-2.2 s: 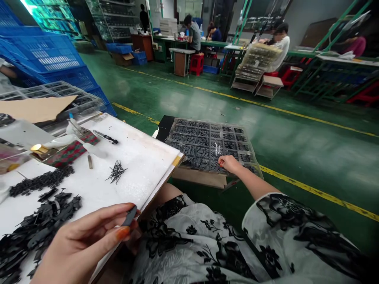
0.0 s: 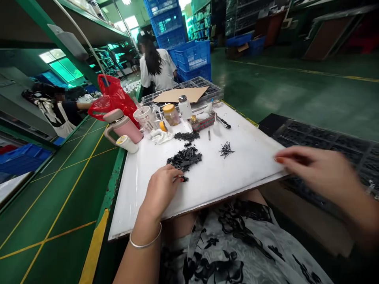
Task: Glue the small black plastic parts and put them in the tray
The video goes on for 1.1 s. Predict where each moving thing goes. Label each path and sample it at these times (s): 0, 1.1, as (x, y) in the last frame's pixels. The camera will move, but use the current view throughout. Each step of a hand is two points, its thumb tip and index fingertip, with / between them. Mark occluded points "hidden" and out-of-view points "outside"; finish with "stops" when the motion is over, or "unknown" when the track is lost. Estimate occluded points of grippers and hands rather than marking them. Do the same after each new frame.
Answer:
right hand: (260, 159)/(258, 161) (197, 164)/(197, 160)

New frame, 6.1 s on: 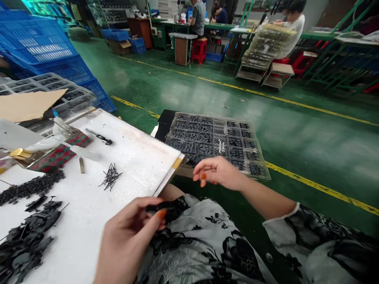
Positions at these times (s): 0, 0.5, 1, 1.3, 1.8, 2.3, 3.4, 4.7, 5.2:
small black plastic part: (168, 205) (191, 193) hidden hidden hidden hidden hidden hidden hidden
small black plastic part: (154, 208) (180, 199) (193, 213) (194, 213) (199, 212) (200, 203) hidden hidden hidden
left hand: (169, 213)/(162, 202) (188, 201)/(185, 191) (201, 217)/(200, 210) (202, 216)/(200, 210) (203, 216)/(200, 201) (196, 209)/(182, 191) (195, 213)/(194, 210) (189, 218)/(190, 214) unknown
right hand: (200, 175)/(197, 174) (194, 190)/(195, 188) (229, 160)/(226, 161) (228, 159)/(224, 161) (219, 164)/(215, 164) (197, 198)/(197, 196) (228, 162)/(229, 163) (230, 156)/(227, 157) (146, 179)/(139, 181)

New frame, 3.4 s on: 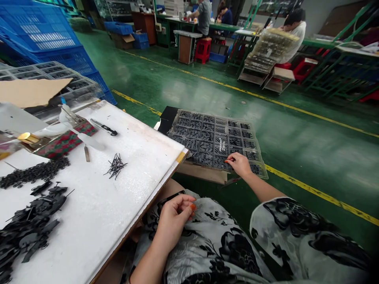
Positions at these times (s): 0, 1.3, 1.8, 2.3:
right hand: (227, 160)/(228, 161) (230, 155)/(227, 155) (152, 168)/(144, 170) (59, 207)/(18, 216)

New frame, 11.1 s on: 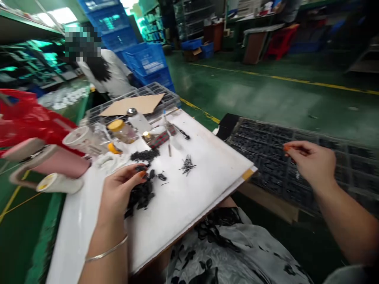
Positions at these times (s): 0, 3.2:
small black plastic part: (141, 169) (197, 198)
left hand: (146, 172)/(143, 165) (201, 203)/(193, 185)
right hand: (286, 150)/(283, 146) (244, 180)/(237, 173)

